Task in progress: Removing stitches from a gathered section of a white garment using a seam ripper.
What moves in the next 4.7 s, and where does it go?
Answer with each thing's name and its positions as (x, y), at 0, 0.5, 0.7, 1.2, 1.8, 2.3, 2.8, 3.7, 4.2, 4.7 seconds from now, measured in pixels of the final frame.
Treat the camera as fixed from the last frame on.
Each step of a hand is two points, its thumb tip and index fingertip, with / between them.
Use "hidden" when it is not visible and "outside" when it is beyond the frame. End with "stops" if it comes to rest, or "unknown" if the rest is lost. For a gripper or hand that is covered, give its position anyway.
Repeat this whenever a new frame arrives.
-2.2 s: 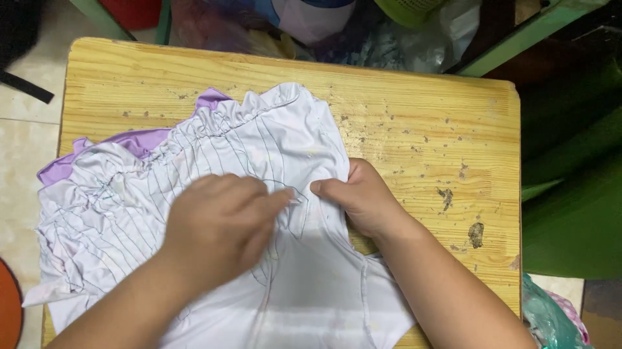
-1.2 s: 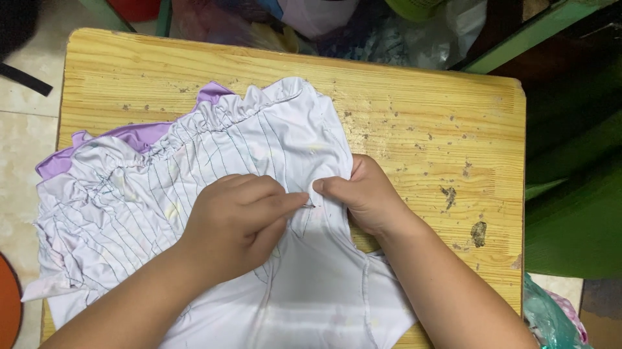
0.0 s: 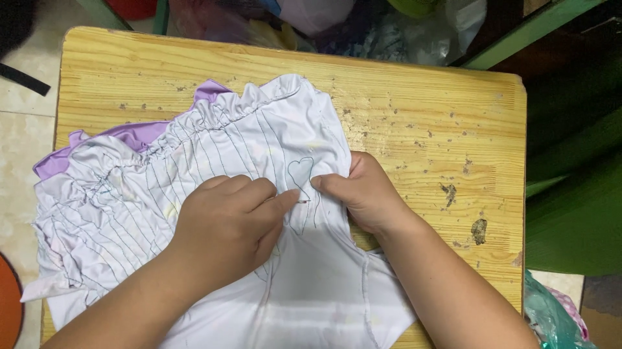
seam ripper: (295, 202) (176, 121) (286, 193) (295, 201) (297, 200) (268, 178) (296, 201) (190, 121) (294, 204) (294, 202)
left hand: (278, 213)/(293, 196) (186, 146)/(189, 129) (263, 201)/(279, 182) (275, 212)/(290, 195) (277, 212)/(301, 198) (243, 189)/(260, 181) (276, 211)/(292, 195) (197, 153)/(202, 139) (274, 211)/(292, 197) (274, 211)/(292, 195)

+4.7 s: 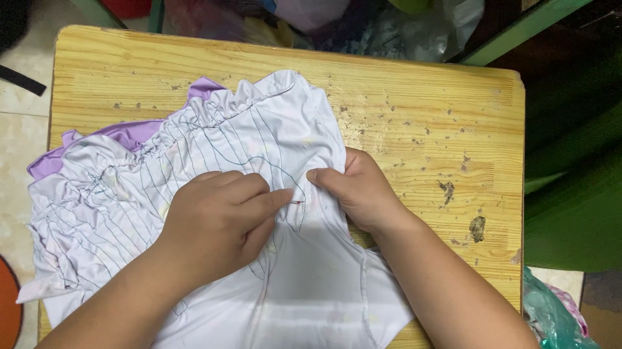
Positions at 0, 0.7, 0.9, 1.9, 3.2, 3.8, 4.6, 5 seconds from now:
left hand: (269, 211)/(287, 196) (278, 215)/(296, 203) (275, 215)/(294, 202) (267, 212)/(285, 195) (265, 210)/(281, 195) (269, 213)/(283, 197) (258, 202)/(275, 187) (268, 215)/(284, 199)

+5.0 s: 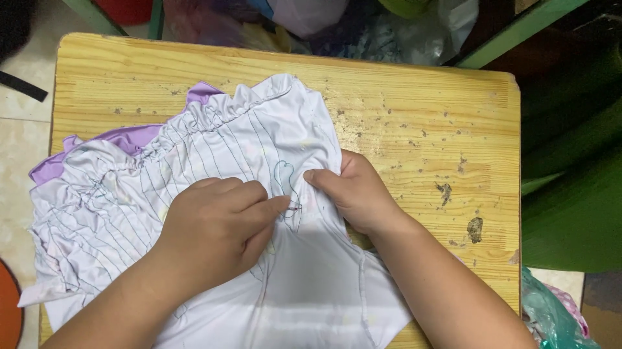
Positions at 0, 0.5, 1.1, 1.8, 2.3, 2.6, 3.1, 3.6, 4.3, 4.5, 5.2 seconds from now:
seam ripper: (287, 208) (295, 212) (238, 180) (286, 211) (285, 210) (288, 212) (282, 210) (158, 153) (285, 212) stops
left hand: (267, 219)/(283, 203) (275, 220)/(292, 206) (230, 190)/(236, 172) (267, 222)/(283, 206) (266, 220)/(280, 207) (270, 221)/(286, 207) (262, 220)/(286, 207) (161, 166)/(159, 141) (265, 220)/(282, 205) stops

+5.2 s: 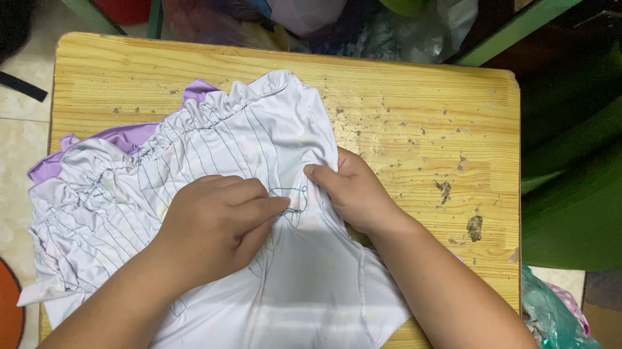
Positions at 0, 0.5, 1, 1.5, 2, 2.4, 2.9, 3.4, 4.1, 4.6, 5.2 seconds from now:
seam ripper: (286, 210) (284, 210) (284, 210) (291, 213) (265, 191) (243, 168) (148, 118) (286, 211) (285, 211) (293, 214) (254, 186)
left hand: (267, 217)/(284, 204) (264, 217)/(281, 205) (265, 219)/(282, 206) (270, 218)/(289, 209) (257, 199)/(275, 185) (238, 184)/(248, 165) (158, 146)/(167, 130) (268, 217)/(281, 204) (265, 217)/(280, 204) (272, 218)/(291, 212) (249, 203)/(261, 187)

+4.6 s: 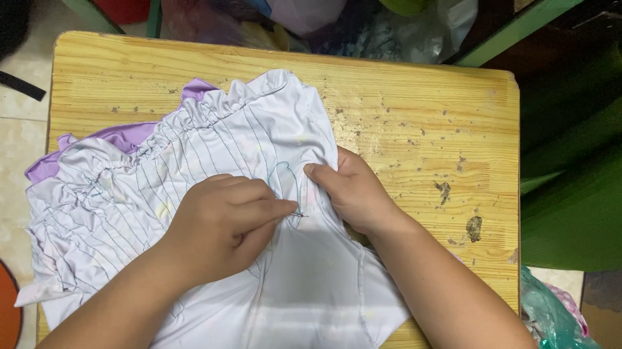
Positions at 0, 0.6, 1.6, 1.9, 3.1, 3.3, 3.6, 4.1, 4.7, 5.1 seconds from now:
seam ripper: (294, 214) (255, 186) (262, 183) (256, 173) (270, 186) (272, 188) (280, 200) (280, 201) (279, 200) (217, 153)
left hand: (272, 218)/(292, 212) (250, 203)/(262, 186) (279, 184)/(279, 190) (271, 175)/(272, 170) (259, 182)/(272, 174) (253, 199)/(268, 183) (263, 212)/(277, 194) (264, 211)/(277, 194) (267, 210)/(285, 200) (199, 162)/(207, 146)
right hand: (313, 170)/(302, 166) (313, 169)/(302, 164) (299, 203)/(291, 193) (304, 206)/(297, 203) (309, 191)/(309, 197) (315, 192)/(310, 190) (315, 194)/(310, 191) (314, 195)/(309, 190) (311, 196)/(306, 192) (310, 196)/(308, 196)

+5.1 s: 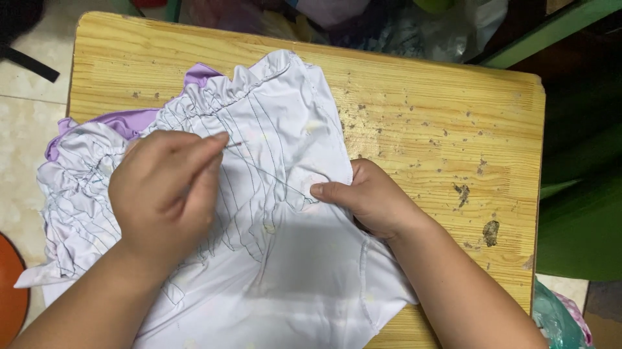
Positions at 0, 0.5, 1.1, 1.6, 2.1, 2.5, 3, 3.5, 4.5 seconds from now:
seam ripper: (225, 145) (249, 170) (274, 197) (274, 198) (292, 202) (295, 204) (310, 225) (329, 275) (298, 273)
left hand: (207, 153)/(216, 138) (3, 78)/(26, 77) (271, 216)/(291, 192) (274, 212)/(293, 194) (277, 209)/(298, 202) (276, 213)/(296, 202) (278, 223)/(303, 218) (297, 266)/(322, 264) (278, 260)/(287, 252)

